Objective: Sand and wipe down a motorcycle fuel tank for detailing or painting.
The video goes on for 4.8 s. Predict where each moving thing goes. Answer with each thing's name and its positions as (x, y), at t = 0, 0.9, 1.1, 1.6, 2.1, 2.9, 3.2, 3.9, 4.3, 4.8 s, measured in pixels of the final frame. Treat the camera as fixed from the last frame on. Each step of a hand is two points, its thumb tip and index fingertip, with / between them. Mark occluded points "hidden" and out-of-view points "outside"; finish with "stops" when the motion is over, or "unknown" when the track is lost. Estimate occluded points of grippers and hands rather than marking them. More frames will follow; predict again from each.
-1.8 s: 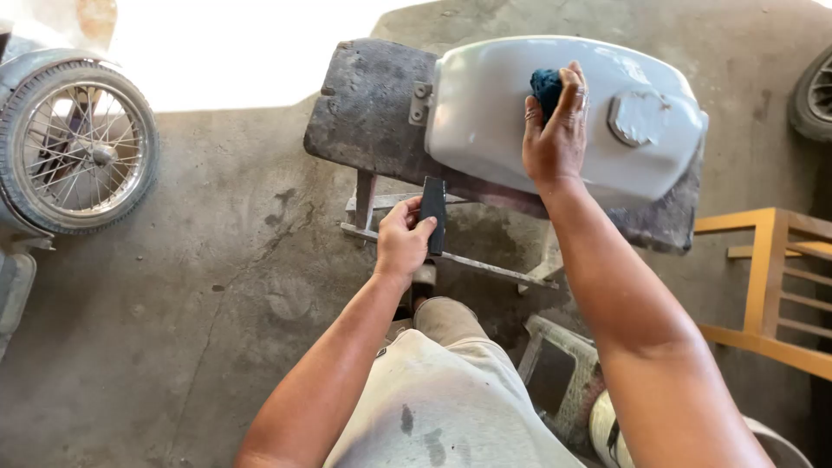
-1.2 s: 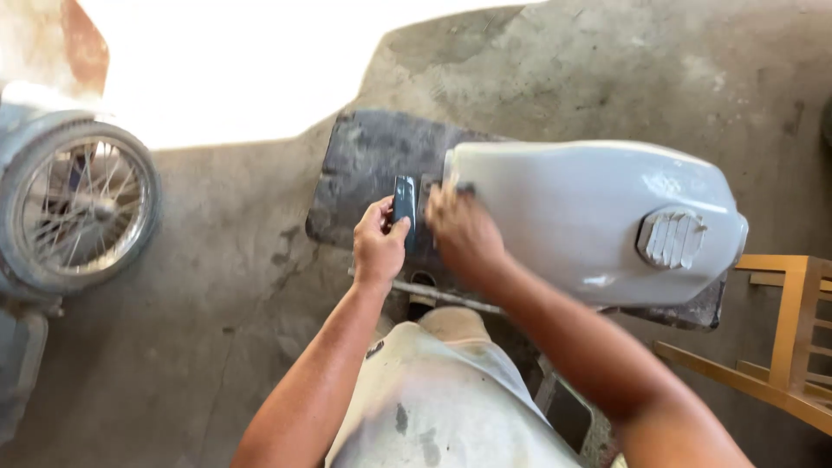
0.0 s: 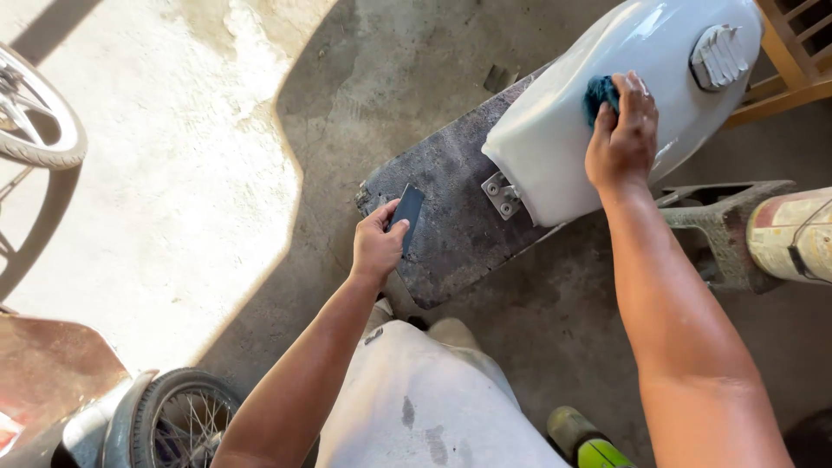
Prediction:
black sanding block: (407, 216) (445, 165) (448, 147) (458, 125) (471, 120) (449, 142) (444, 146) (441, 151) (434, 148) (424, 162)
blue cloth rag: (602, 97) (574, 80) (557, 73) (549, 69) (550, 72) (557, 73) (556, 75) (555, 74) (550, 79) (546, 80)
left hand: (405, 221)/(403, 201) (440, 170)/(447, 158) (441, 155)/(453, 142) (451, 133)/(462, 124) (462, 128)/(473, 118) (433, 160)/(452, 141) (428, 161)/(449, 142) (424, 168)/(442, 148) (419, 173)/(435, 151) (411, 184)/(425, 159)
right hand: (601, 103)/(608, 74) (580, 88)/(595, 63) (561, 81)/(575, 57) (554, 75)/(570, 54) (553, 81)/(569, 57) (556, 81)/(572, 66) (555, 82)/(571, 66) (555, 86)/(569, 64) stops

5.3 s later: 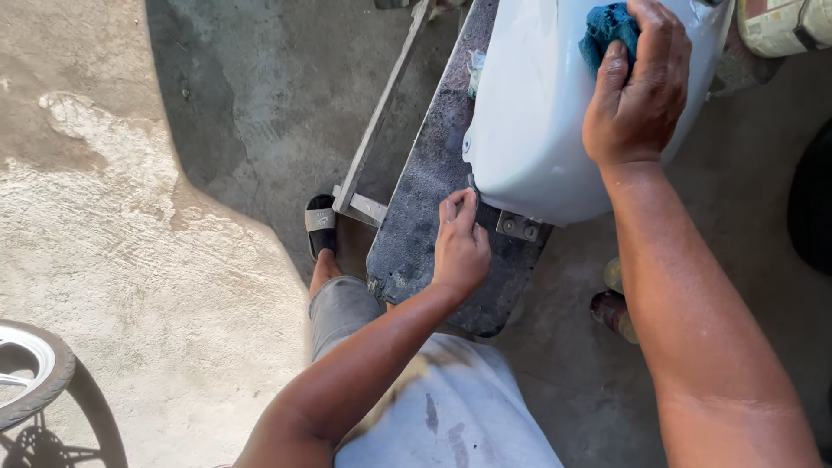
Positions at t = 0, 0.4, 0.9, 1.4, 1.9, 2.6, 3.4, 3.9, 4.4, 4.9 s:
black sanding block: (472, 189) (470, 170) (473, 136) (480, 129) (489, 151) (481, 152) (479, 149) (477, 149) (492, 95) (489, 88)
blue cloth rag: (608, 35) (611, 41) (611, 38) (627, 38) (640, 49) (628, 52) (620, 52) (620, 48) outside outside
left hand: (473, 224)/(472, 187) (468, 210)/(470, 171) (465, 159)/(475, 123) (468, 149)/(480, 113) (475, 170)/(491, 136) (469, 164)/(480, 130) (464, 162)/(478, 127) (458, 164)/(476, 135) (480, 104)/(500, 79) (475, 94)/(501, 70)
right hand: (621, 52)/(627, 13) (616, 49)/(623, 16) (619, 50)/(630, 13) (632, 52)/(647, 16) (646, 67)/(662, 28) (636, 65)/(649, 28) (626, 63)/(640, 31) (627, 58)/(643, 28) (639, 16)/outside (630, 4)/outside

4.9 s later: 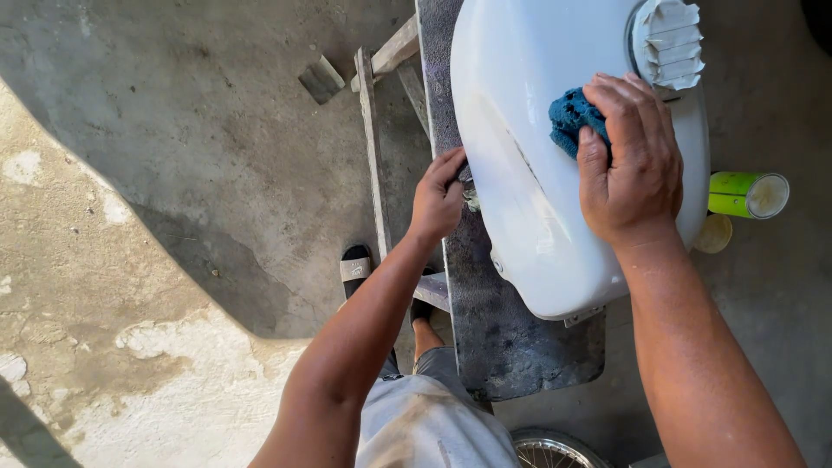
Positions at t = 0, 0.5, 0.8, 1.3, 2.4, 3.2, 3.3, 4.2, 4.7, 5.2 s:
black sanding block: (464, 172) (431, 123) (459, 136) (446, 128) (442, 148) (446, 86) (451, 113) (469, 156) (464, 148) (451, 112)
blue cloth rag: (577, 121) (586, 120) (582, 122) (582, 127) (589, 137) (589, 116) stops
left hand: (454, 183)/(467, 149) (429, 139)/(425, 112) (462, 136)/(459, 106) (454, 130)/(448, 121) (431, 133)/(437, 130) (455, 96)/(440, 75) (460, 122)/(445, 102) (469, 142)/(463, 120) (469, 134)/(457, 109) (457, 110)/(448, 83)
right hand: (588, 127)/(591, 95) (596, 126)/(598, 93) (592, 128)/(596, 96) (591, 133)/(594, 102) (601, 144)/(607, 103) (602, 124)/(605, 90) (602, 119)/(605, 87) (599, 124)/(601, 86) stops

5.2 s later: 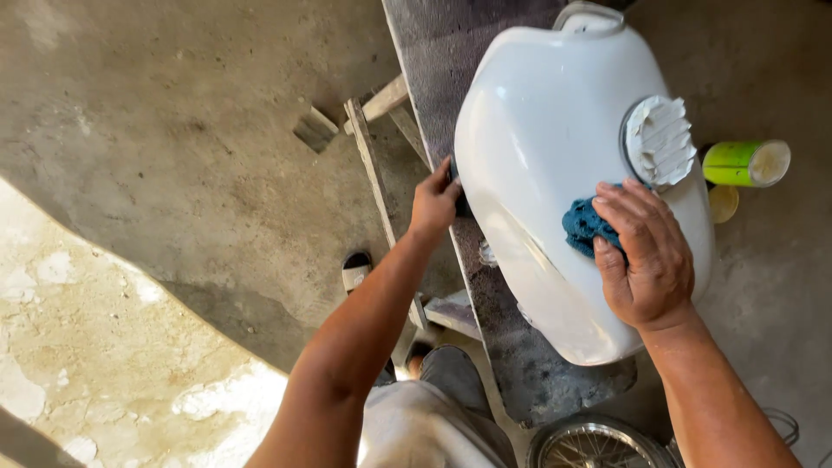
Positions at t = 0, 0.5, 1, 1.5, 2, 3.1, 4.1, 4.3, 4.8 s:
black sanding block: (454, 175) (447, 124) (412, 119) (375, 180) (372, 137) (493, 68) (486, 72) (463, 106) (481, 88)
blue cloth rag: (590, 226) (580, 225) (581, 217) (518, 101) (492, 151) (554, 142) (553, 148) (552, 145) (561, 145)
left hand: (459, 174)/(447, 148) (448, 133)/(443, 107) (411, 132)/(408, 116) (374, 181)/(372, 170) (372, 147)/(371, 132) (493, 74)/(494, 55) (484, 85)/(484, 63) (462, 119)/(458, 101) (478, 103)/(476, 84)
right hand: (597, 235)/(597, 200) (588, 236)/(587, 202) (591, 232)/(590, 195) (522, 110)/(527, 70) (498, 175)/(476, 156) (545, 167)/(546, 129) (546, 173)/(550, 136) stops

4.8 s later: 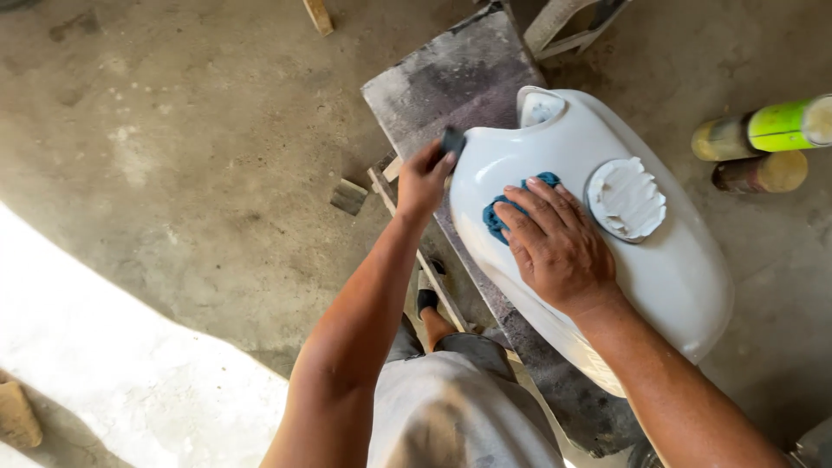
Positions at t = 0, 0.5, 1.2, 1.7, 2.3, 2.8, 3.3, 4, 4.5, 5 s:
black sanding block: (451, 143) (453, 137) (445, 171) (441, 178) (441, 161) (479, 128) (541, 133) (509, 132) (534, 127) (556, 108)
left hand: (451, 157)/(446, 139) (451, 147)/(450, 129) (447, 187)/(441, 172) (446, 193)/(442, 180) (439, 173)/(437, 157) (474, 137)/(481, 113) (526, 136)/(537, 116) (492, 141)/(499, 120) (515, 139)/(522, 119) (534, 120)/(545, 103)

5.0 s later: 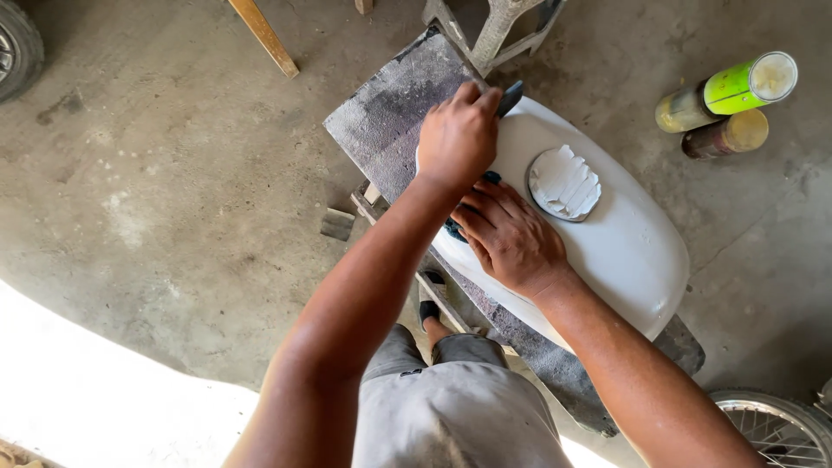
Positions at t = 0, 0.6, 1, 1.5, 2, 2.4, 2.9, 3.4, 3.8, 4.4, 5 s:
black sanding block: (508, 100) (497, 116) (505, 108) (499, 123) (499, 122) (518, 102) (519, 107) (343, 195) (337, 201) (423, 154) (465, 192)
blue cloth rag: (462, 218) (464, 223) (461, 227) (459, 224) (454, 224) (456, 223) (452, 229) (449, 175) (419, 139) (464, 218) (492, 257)
left hand: (488, 116)/(497, 97) (479, 135)/(489, 116) (480, 131)/(494, 115) (476, 140)/(486, 125) (475, 139)/(487, 120) (494, 114)/(493, 110) (491, 121)/(499, 111) (348, 203)/(340, 197) (340, 209)/(336, 197) (417, 166)/(419, 152) (453, 215)/(465, 190)
right hand: (463, 233)/(447, 205) (466, 233)/(452, 204) (465, 234)/(448, 205) (464, 233)/(452, 206) (459, 233)/(444, 203) (456, 234)/(449, 211) (454, 242)/(444, 215) (449, 185)/(446, 168) (394, 173)/(396, 157) (466, 243)/(455, 221) (499, 281)/(484, 257)

